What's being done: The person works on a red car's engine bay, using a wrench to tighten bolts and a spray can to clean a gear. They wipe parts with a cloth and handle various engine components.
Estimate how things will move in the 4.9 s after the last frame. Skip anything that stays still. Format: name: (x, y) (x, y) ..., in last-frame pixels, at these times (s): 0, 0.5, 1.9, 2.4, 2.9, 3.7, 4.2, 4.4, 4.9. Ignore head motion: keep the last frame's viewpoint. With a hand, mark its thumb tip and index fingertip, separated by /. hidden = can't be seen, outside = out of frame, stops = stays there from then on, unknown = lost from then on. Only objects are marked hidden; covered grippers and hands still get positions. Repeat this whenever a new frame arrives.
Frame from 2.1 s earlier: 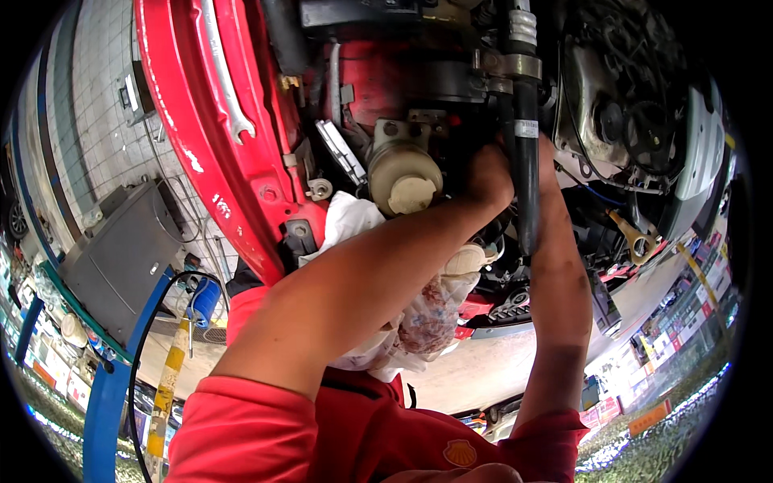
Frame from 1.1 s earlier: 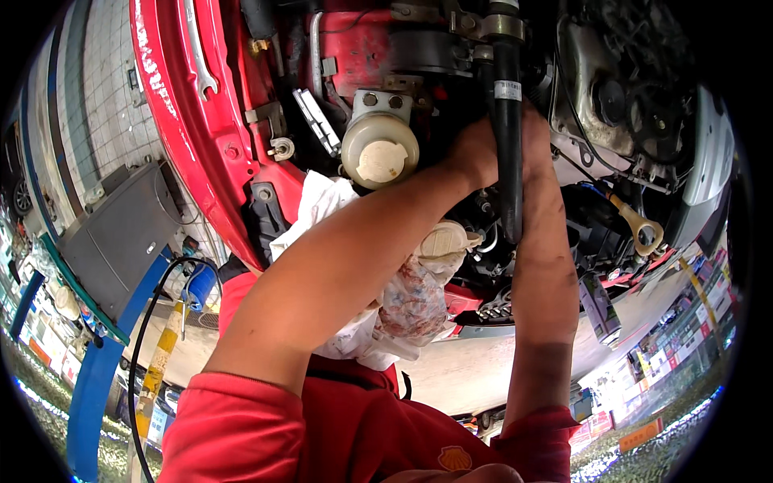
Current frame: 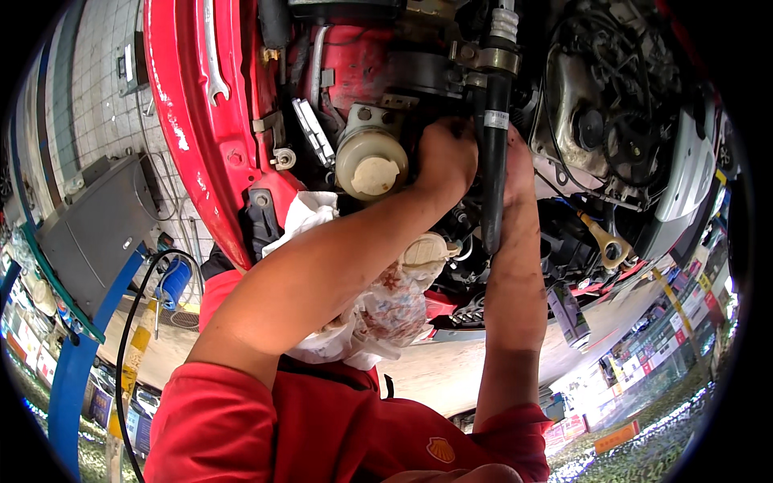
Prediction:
left hand: (472, 123)/(472, 130) (461, 107)/(470, 120) (461, 95)/(462, 105) (462, 96)/(459, 101) (463, 91)/(461, 96) (482, 151)/(473, 143) (482, 135)/(483, 165) (484, 144)/(487, 162) (482, 143)/(492, 150)
right hand: (499, 115)/(481, 120) (497, 114)/(477, 113) (499, 114)/(478, 108) (497, 113)/(477, 106) (498, 114)/(475, 104) (505, 117)/(490, 113) (506, 107)/(492, 103) (507, 106)/(498, 111) (507, 105)/(499, 111)

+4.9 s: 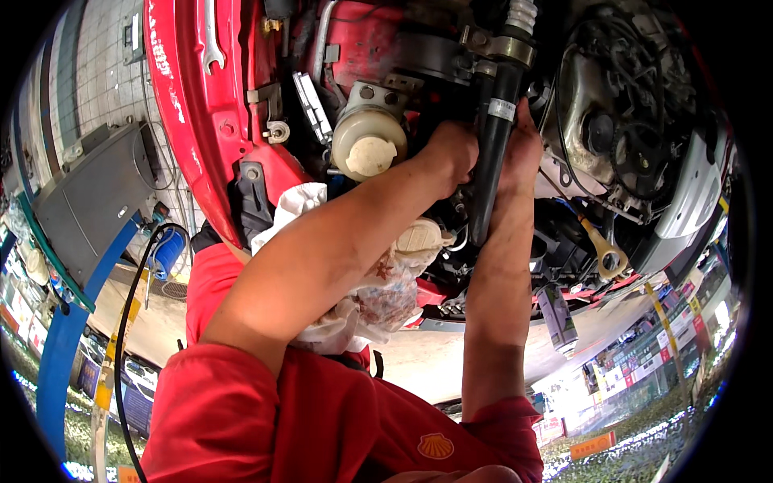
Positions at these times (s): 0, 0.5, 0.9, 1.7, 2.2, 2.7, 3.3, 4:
left hand: (489, 133)/(498, 142) (494, 126)/(498, 149) (487, 121)/(495, 133) (492, 112)/(497, 118) (567, 86)/(547, 104) (554, 22)/(541, 4) (540, 3)/(534, 2) (550, 39)/(551, 30)
right hand: (518, 99)/(509, 104) (522, 102)/(499, 101) (522, 93)/(504, 88) (573, 96)/(566, 87) (590, 133)/(588, 117) (517, 133)/(540, 111) (560, 53)/(573, 42) (523, 27)/(531, 18)

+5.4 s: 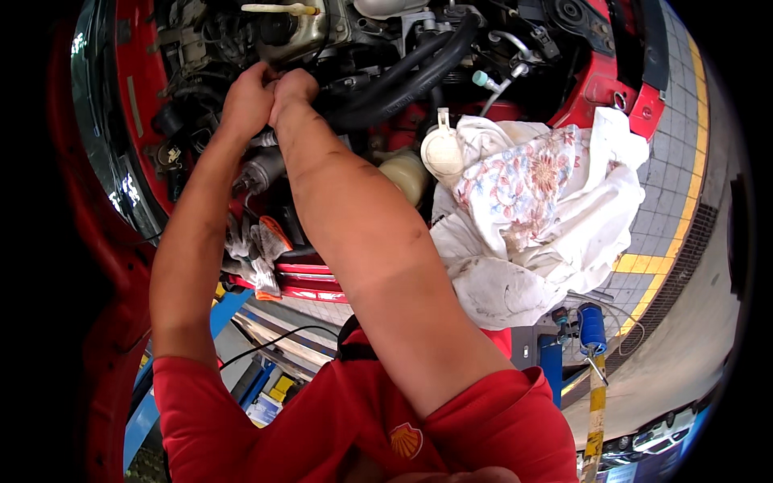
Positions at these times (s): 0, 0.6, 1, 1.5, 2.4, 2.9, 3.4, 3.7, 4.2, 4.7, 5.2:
small silver combination wrench: hidden (231, 122) (340, 117) (578, 15) hidden hidden (544, 17) (545, 16) (543, 16) (532, 15) (545, 20)
left hand: (279, 81)/(275, 79) (225, 139)/(223, 136) (369, 182)/(348, 166) (341, 16)/(344, 17) (381, 10)/(368, 16) (352, 21)/(338, 33) (330, 37)/(338, 31) (331, 41)/(338, 34) (344, 36)/(345, 32) (355, 38)/(345, 40) (352, 60)/(336, 68)
right hand: (291, 74)/(284, 67) (298, 71)/(302, 75) (382, 129)/(380, 136) (571, 12)/(569, 26) (574, 26)/(587, 45) (555, 30)/(566, 44) (571, 38)/(574, 51) (569, 37)/(572, 51) stops

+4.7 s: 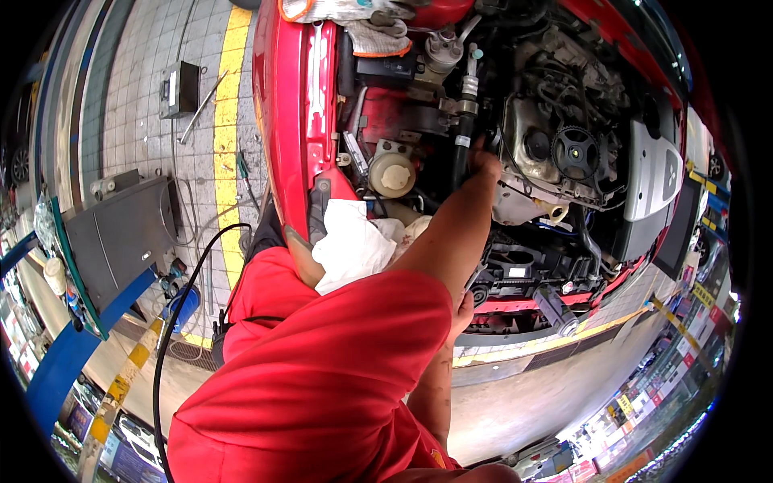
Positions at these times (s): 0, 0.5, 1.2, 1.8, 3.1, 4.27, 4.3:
left hand: (482, 138)/(483, 128) (465, 125)/(467, 113) (491, 116)/(488, 120) (499, 92)/(507, 106) (477, 126)/(479, 129) (496, 123)/(497, 127) (495, 122)/(495, 124)

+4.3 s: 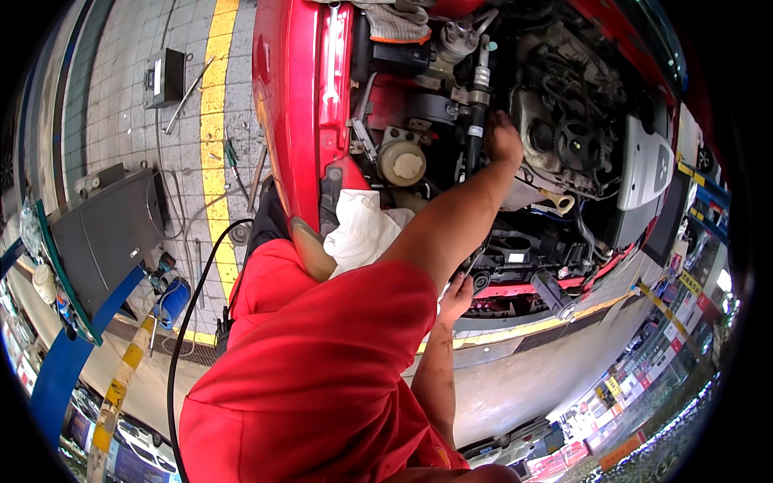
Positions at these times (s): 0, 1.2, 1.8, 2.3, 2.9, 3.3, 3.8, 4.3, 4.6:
black toothed timing gear: (577, 144) (577, 144) (577, 144) (577, 144) (571, 145) (570, 128) (595, 109) (503, 344) (422, 409)
spray can with red straw: (553, 296) (553, 296) (553, 296) (553, 296) (553, 296) (553, 296) (554, 308) (390, 457) (308, 442)
white floral cloth: (364, 233) (368, 309) (353, 288) (370, 242) (376, 254) stops
small silver combination wrench: (472, 264) (431, 328) (413, 299) (400, 278) (391, 268) (406, 290) stops
left hand: (503, 116)/(501, 118) (431, 271)/(434, 275) (419, 282)/(428, 260) (460, 186)/(476, 180) (569, 144)/(562, 128) (574, 129)/(563, 119) (587, 96)/(595, 104) (520, 343)/(506, 343) (429, 410)/(424, 413)
right hand: (462, 277)/(457, 282) (416, 311)/(435, 300) (400, 283)/(419, 279) (387, 283)/(408, 281) (373, 285)/(394, 271) (438, 294)/(452, 288) (559, 304)/(564, 324) (398, 466)/(408, 474) (313, 441)/(333, 461)

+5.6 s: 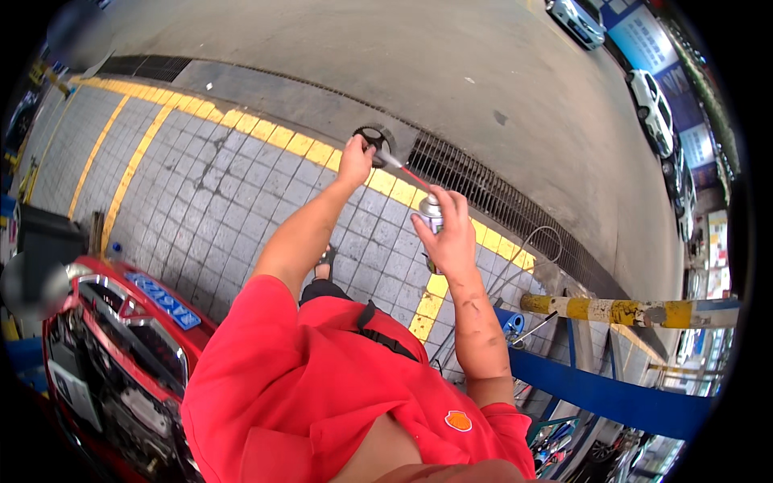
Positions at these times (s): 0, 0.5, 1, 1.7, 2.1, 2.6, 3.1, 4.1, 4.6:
black toothed timing gear: (374, 145) (412, 113) (460, 114) (489, 104) (495, 97) (490, 94) (502, 90) (491, 87) (486, 88)
spray can with red straw: (431, 223) (449, 150) (515, 151) (537, 154) (537, 149) (541, 127) (539, 128) (527, 123) (526, 121)
left hand: (373, 149)/(363, 148) (409, 115)/(403, 111) (454, 115)/(454, 111) (486, 104)/(492, 106) (490, 94)/(498, 97) (487, 91)/(493, 95) (491, 74)/(504, 90) (485, 92)/(486, 86) (482, 93)/(477, 84)
right hand: (420, 214)/(438, 185) (440, 142)/(456, 122) (507, 142)/(519, 129) (537, 148)/(549, 137) (538, 140)/(552, 132) (535, 119)/(548, 109) (537, 117)/(552, 110) (524, 119)/(539, 109) (521, 117)/(535, 108)

